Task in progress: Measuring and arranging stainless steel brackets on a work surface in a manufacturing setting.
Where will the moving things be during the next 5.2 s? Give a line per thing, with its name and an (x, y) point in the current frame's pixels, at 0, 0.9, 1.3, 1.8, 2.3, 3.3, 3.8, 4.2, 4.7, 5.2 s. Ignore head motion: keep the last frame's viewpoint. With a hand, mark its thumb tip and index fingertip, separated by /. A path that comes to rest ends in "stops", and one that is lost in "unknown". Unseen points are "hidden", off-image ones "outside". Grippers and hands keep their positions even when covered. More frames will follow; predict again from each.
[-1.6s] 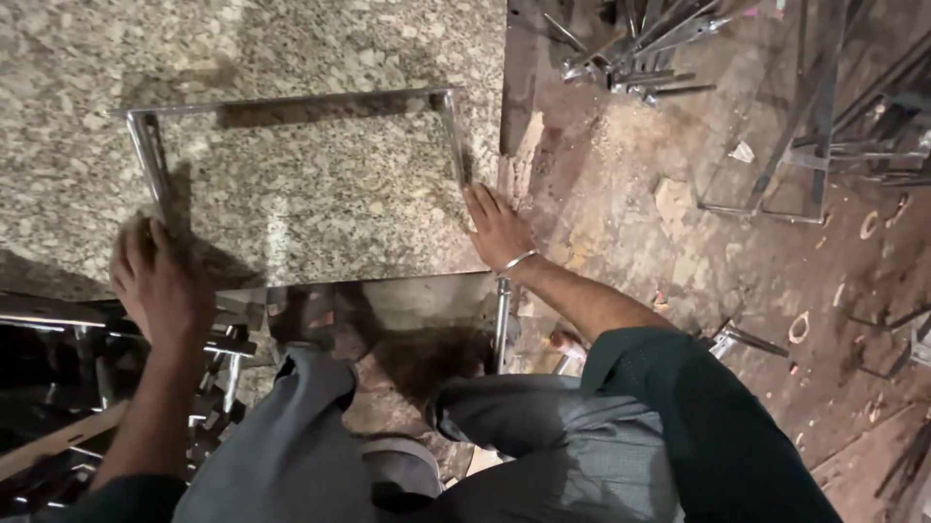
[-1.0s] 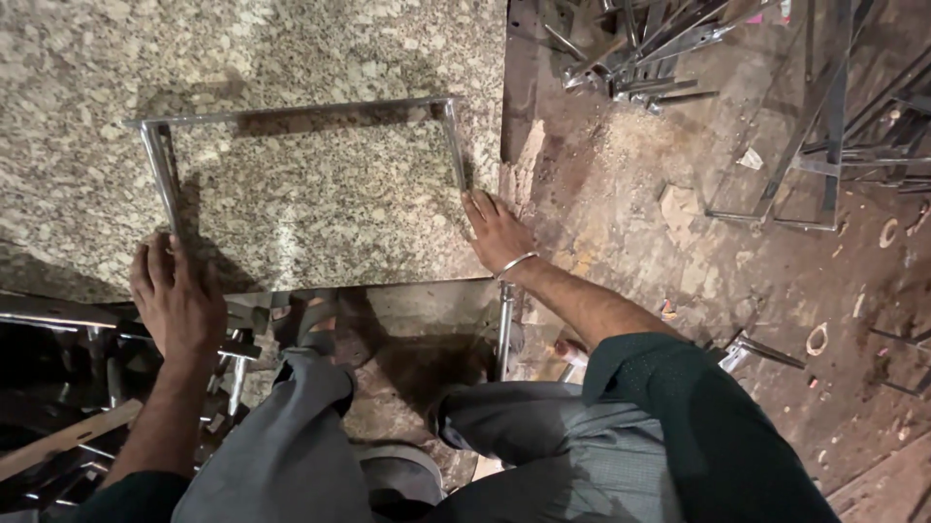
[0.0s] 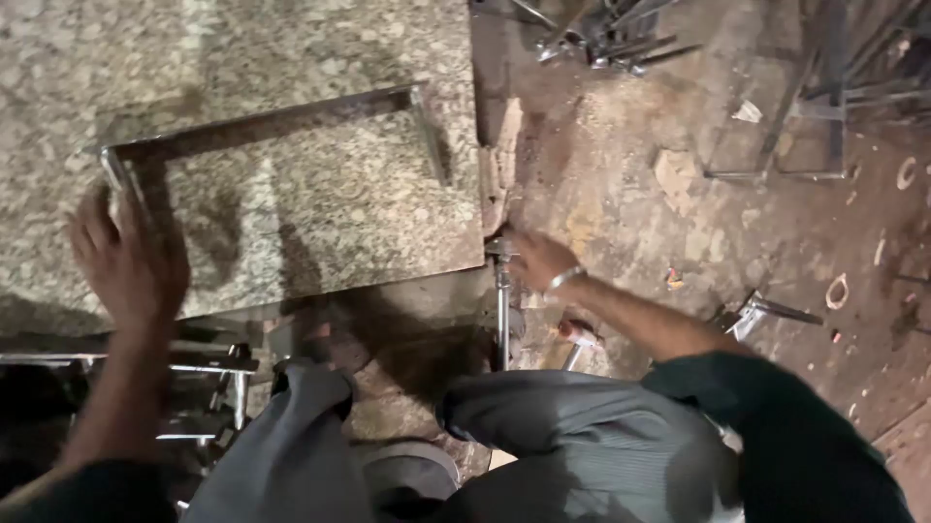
steel bracket with two rods: (265, 116) (514, 165) (531, 212) (529, 211) (530, 205) (245, 106) (209, 85) (212, 72) stops
steel-handled hammer: (503, 298) (524, 316) (605, 273) (603, 239) (607, 242) (484, 301) stops
left hand: (166, 229)/(130, 196) (440, 182)/(431, 187) (463, 239)/(456, 234) (450, 237)/(451, 231) (454, 224)/(453, 223) (151, 130)/(132, 138) (100, 150)/(69, 128) (145, 224)/(100, 207) (144, 234)/(108, 216) (148, 232)/(112, 216)
right hand: (504, 264)/(503, 231) (490, 348)/(493, 358) (575, 281)/(567, 287) (579, 256)/(565, 268) (579, 262)/(565, 270) (489, 251)/(491, 219) (404, 212)/(415, 162) (401, 209)/(412, 156) stops

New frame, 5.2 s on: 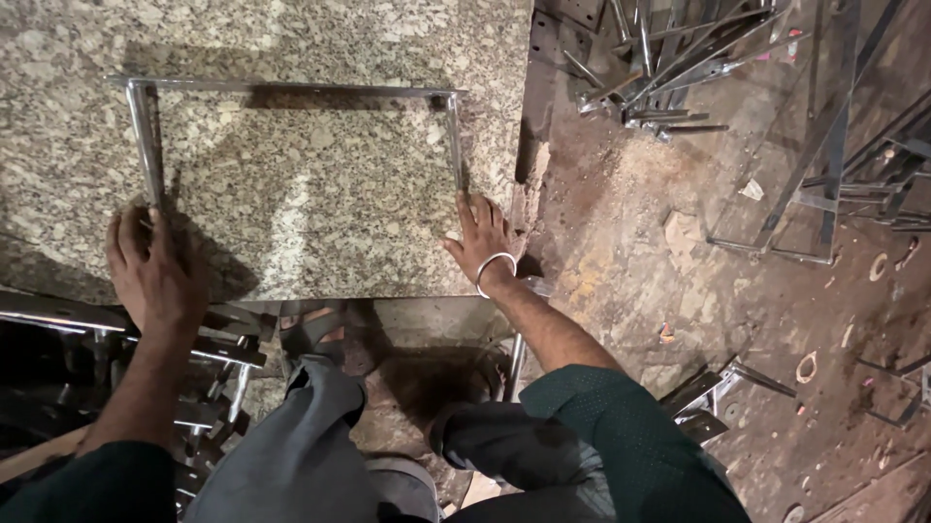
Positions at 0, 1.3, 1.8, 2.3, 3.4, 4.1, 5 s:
steel bracket with two rods: (294, 87) (319, 61) (326, 74) (346, 183) (346, 272) (347, 263) (293, 244)
left hand: (193, 234)/(158, 213) (215, 207)/(184, 184) (200, 178)/(167, 174) (145, 193)/(138, 219) (183, 201)/(182, 188) (202, 192)/(182, 192) (129, 177)/(96, 142)
right hand: (444, 244)/(462, 192) (448, 235)/(479, 170) (455, 219)/(478, 167) (508, 148)/(515, 143) (493, 189)/(483, 163) (484, 183)/(484, 150) (448, 167)/(442, 119)

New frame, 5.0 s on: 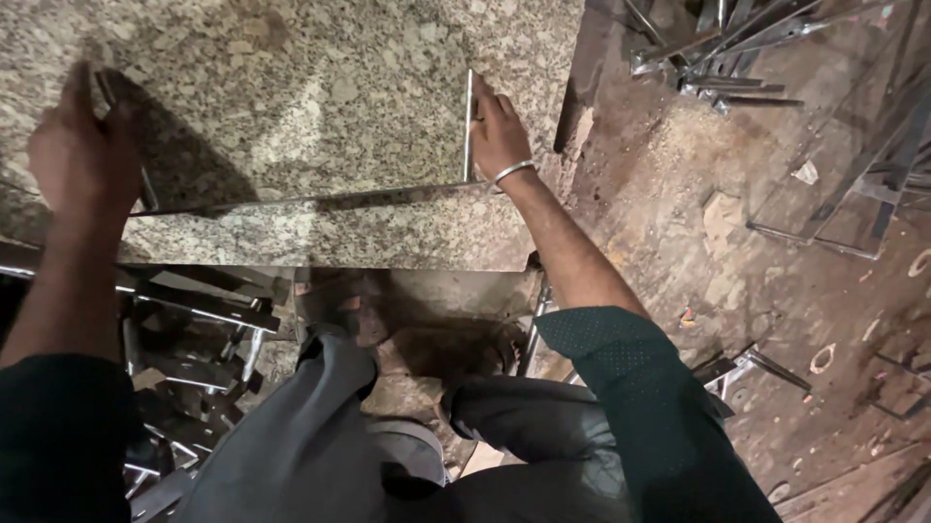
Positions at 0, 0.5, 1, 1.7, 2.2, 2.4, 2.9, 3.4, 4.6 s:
steel bracket with two rods: (308, 200) (322, 200) (332, 185) (353, 187) (349, 183) (344, 195) (214, 113) (166, 118) hidden
left hand: (129, 113)/(91, 69) (128, 128)/(107, 98) (186, 170)/(155, 183) (250, 206)/(198, 203) (243, 195)/(188, 206) (223, 200)/(203, 220) (330, 253)/(345, 243) (316, 245)/(324, 233) (121, 197)/(69, 163)
right hand: (478, 126)/(478, 70) (492, 115)/(483, 71) (476, 144)/(500, 112) (340, 225)/(334, 161) (416, 195)/(412, 152) (417, 192)/(412, 155) (410, 196)/(406, 151) (419, 216)/(417, 169) (426, 231)/(419, 194)

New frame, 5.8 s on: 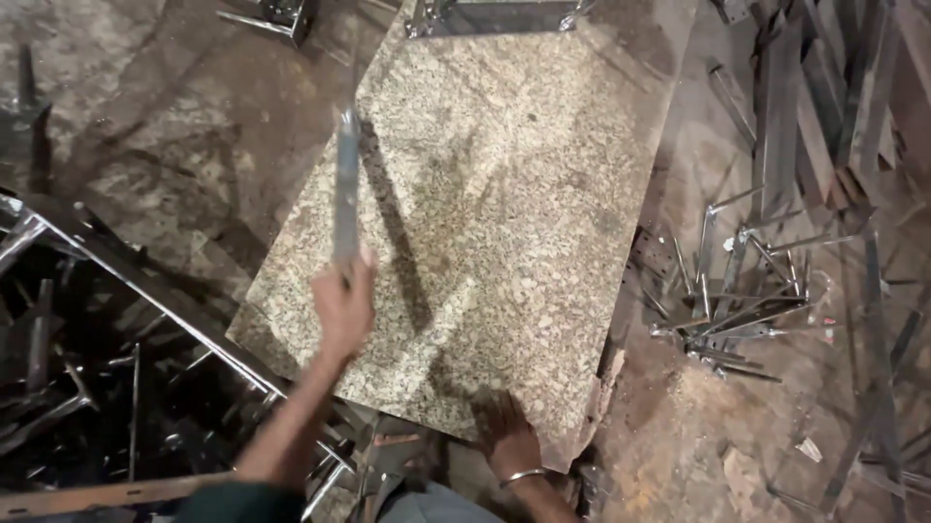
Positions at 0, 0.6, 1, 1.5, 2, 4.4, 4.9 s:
steel bracket with two rods: (346, 196) (392, 214) (367, 68) (373, 64) (382, 227) hidden hidden
left hand: (369, 253)/(372, 279) (410, 297)/(405, 308) (386, 202)/(333, 167) (366, 120)/(320, 85) (422, 321)/(414, 336) outside (256, 518)/(226, 476)

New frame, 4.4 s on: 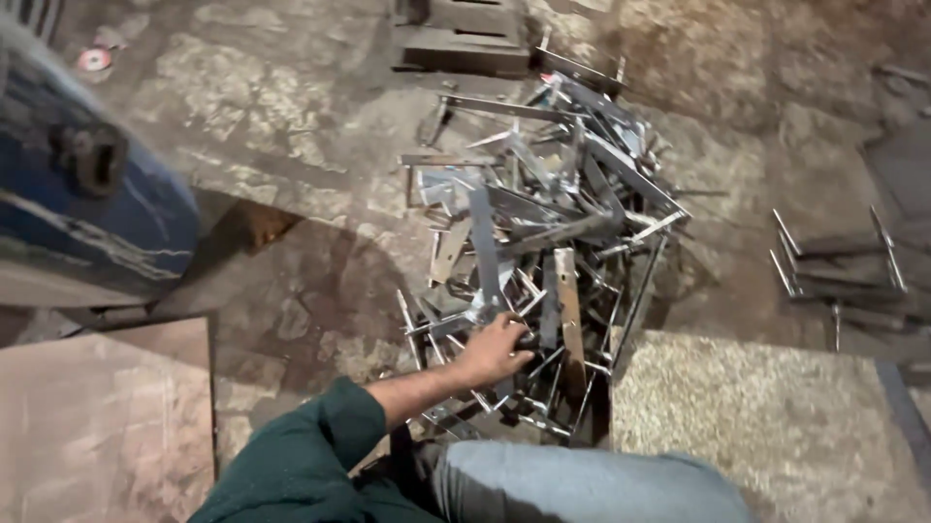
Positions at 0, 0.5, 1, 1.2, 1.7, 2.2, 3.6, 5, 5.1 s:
steel bracket with two rods: (483, 244) (483, 244) (483, 244) (483, 244) (424, 215) (662, 238) (680, 502) (636, 510) (624, 507)
left hand: (530, 357)/(523, 328) (604, 381)/(597, 358) (581, 350)/(575, 331) (540, 305)/(537, 285) (423, 192)/(423, 207) (625, 184)/(612, 197) (731, 427)/(709, 426) (597, 430)/(600, 427) (573, 484)/(601, 487)

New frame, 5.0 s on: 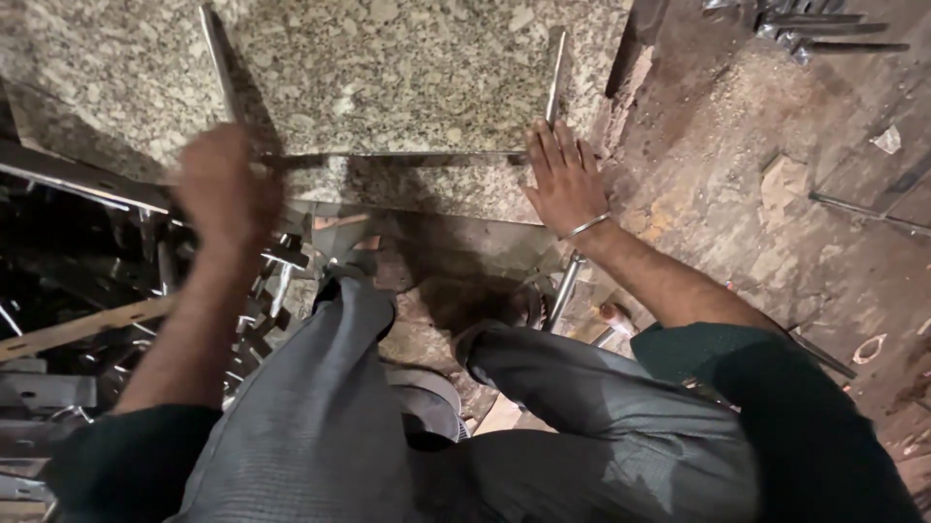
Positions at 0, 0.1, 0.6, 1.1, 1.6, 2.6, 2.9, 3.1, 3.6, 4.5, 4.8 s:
left hand: (273, 155)/(266, 145) (362, 212)/(366, 158) (406, 213)/(416, 163) (288, 211)/(284, 185) (311, 217)/(303, 198) (311, 217)/(303, 193) (346, 226)/(342, 203) (332, 217)/(328, 188) (309, 213)/(293, 170) (256, 139)/(228, 114) (228, 115)/(214, 106)
right hand: (523, 192)/(529, 133) (524, 192)/(531, 132) (530, 198)/(534, 132) (531, 199)/(535, 133) (534, 196)/(538, 126) (532, 197)/(540, 131) (533, 199)/(538, 132) (535, 202)/(540, 133) (531, 200)/(533, 136) (545, 144)/(553, 131) (556, 130)/(566, 111)

